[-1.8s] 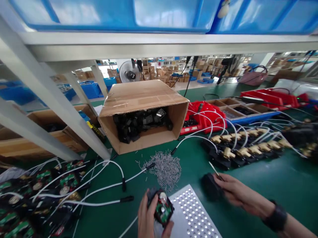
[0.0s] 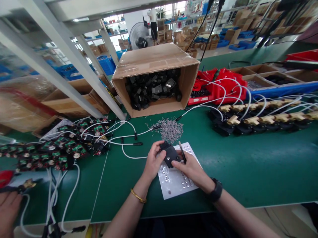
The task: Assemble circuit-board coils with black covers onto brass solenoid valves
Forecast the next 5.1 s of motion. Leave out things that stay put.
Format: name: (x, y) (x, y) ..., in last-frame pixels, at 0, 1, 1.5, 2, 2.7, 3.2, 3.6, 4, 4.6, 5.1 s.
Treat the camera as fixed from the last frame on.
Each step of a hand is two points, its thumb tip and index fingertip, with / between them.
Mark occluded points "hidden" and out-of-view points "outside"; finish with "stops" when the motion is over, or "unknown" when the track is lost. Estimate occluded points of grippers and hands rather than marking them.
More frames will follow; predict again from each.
brass solenoid valve with circuit board and white cable: (169, 155) (162, 150) (164, 158) (164, 158) (164, 158) (167, 156) (167, 157) (171, 163) (170, 168) (172, 170)
black plastic cover: (170, 155) (162, 156) (164, 163) (164, 163) (164, 163) (167, 163) (168, 164) (171, 169) (171, 174) (172, 177)
black tweezers: (182, 153) hidden hidden hidden (180, 141) (179, 144) (178, 142) (182, 147) (180, 159) (185, 161)
right hand: (172, 162)/(171, 154) (173, 158)/(163, 156) (190, 154)/(186, 153) (181, 136)/(180, 136) (174, 146)/(173, 144) (172, 148)/(171, 149) (170, 147)/(169, 148) (174, 152)/(173, 154) (182, 161)/(170, 159) (183, 181)/(174, 157)

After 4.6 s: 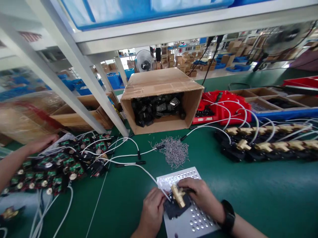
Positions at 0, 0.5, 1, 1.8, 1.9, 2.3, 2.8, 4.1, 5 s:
brass solenoid valve with circuit board and white cable: (177, 201) (178, 204) (179, 191) (179, 188) (178, 188) (178, 189) (178, 189) (175, 186) (196, 190)
black plastic cover: (177, 210) (179, 213) (179, 200) (179, 196) (178, 196) (178, 197) (178, 197) (175, 194) (195, 197)
black tweezers: (188, 190) (194, 192) (200, 195) (195, 173) (195, 173) (190, 155) (207, 184) (194, 213) hidden
left hand: (163, 198)/(170, 199) (178, 234)/(170, 196) (174, 206)/(174, 184) (173, 203)/(174, 185) (173, 203)/(173, 184) (165, 167)/(167, 164) (166, 164)/(168, 164) (169, 200)/(170, 200) (191, 149)/(182, 138)
right hand: (190, 192)/(176, 189) (193, 221)/(181, 186) (191, 193)/(185, 180) (187, 179)/(185, 181) (187, 179)/(186, 180) (189, 159)/(192, 161) (198, 186)/(195, 187) (194, 208)/(184, 201) (194, 202)/(193, 182)

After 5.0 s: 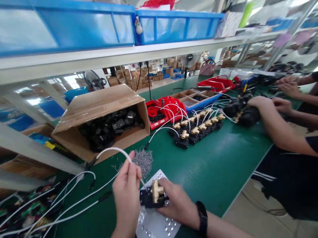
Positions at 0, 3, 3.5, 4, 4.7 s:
black tweezers: hidden hidden hidden (180, 191) outside
left hand: (135, 161)/(131, 152) outside outside outside (100, 226)/(121, 209)

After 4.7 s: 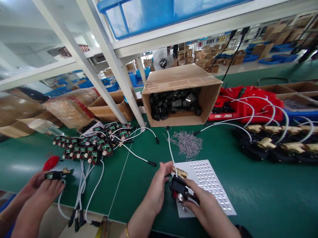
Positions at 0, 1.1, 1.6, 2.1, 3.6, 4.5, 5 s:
brass solenoid valve with circuit board and white cable: (179, 185) (184, 185) (188, 189) (185, 185) (193, 209) (195, 204) (182, 171)
black tweezers: (191, 198) (196, 175) (196, 175) (201, 186) (229, 188) (226, 186) (214, 173)
left hand: (162, 161)/(174, 162) (191, 202)/(181, 173) (177, 181)/(183, 179) (178, 185)/(179, 170) (200, 228)/(200, 205) (200, 225)/(201, 200) (189, 184)/(177, 161)
right hand: (185, 201)/(177, 183) (191, 185)/(185, 181) (191, 174)/(189, 186) (191, 187)/(184, 179) (222, 178)/(216, 187) (209, 181)/(211, 184) (210, 170)/(210, 173)

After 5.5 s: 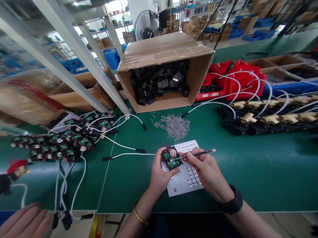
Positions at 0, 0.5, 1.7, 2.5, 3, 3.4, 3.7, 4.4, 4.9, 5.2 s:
brass solenoid valve with circuit board and white cable: (171, 157) (172, 158) (170, 156) (170, 154) (169, 153) (180, 160) (179, 162) (170, 152) (173, 150) (172, 161)
black plastic cover: hidden hidden hidden (145, 96) (186, 116) (192, 154) (182, 160) (171, 152) (173, 157) (171, 168)
black tweezers: (197, 154) (196, 151) (193, 149) (190, 121) (189, 110) (188, 120) (187, 128) (185, 151) (183, 160) (182, 165)
right hand: (188, 153)/(189, 155) (185, 152)/(187, 153) (183, 150)/(185, 152) (147, 103)/(151, 95) (188, 115)/(185, 110) (194, 150)/(190, 148) (184, 161)/(178, 149) (173, 159)/(174, 151) (179, 160)/(176, 149) (190, 172)/(176, 169)

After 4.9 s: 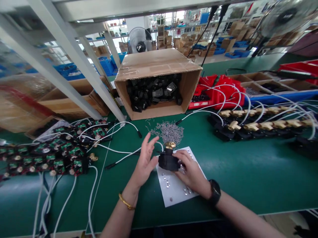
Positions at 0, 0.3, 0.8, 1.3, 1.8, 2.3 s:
brass solenoid valve with circuit board and white cable: (169, 157) (167, 168) stops
black plastic cover: (169, 164) (167, 175) (170, 175) stops
black tweezers: (178, 167) (177, 172) (188, 130) (185, 131) (192, 141) (187, 153)
left hand: (157, 152)/(151, 135) (144, 135)/(146, 136) (149, 124)/(147, 125) (141, 141)/(140, 139) (153, 159)/(151, 165) (161, 162)/(160, 161)
right hand: (175, 167)/(172, 156) (185, 179)/(172, 176) (185, 133)/(185, 131) (185, 136)/(186, 136) (183, 146)/(184, 146) (179, 156)/(176, 154)

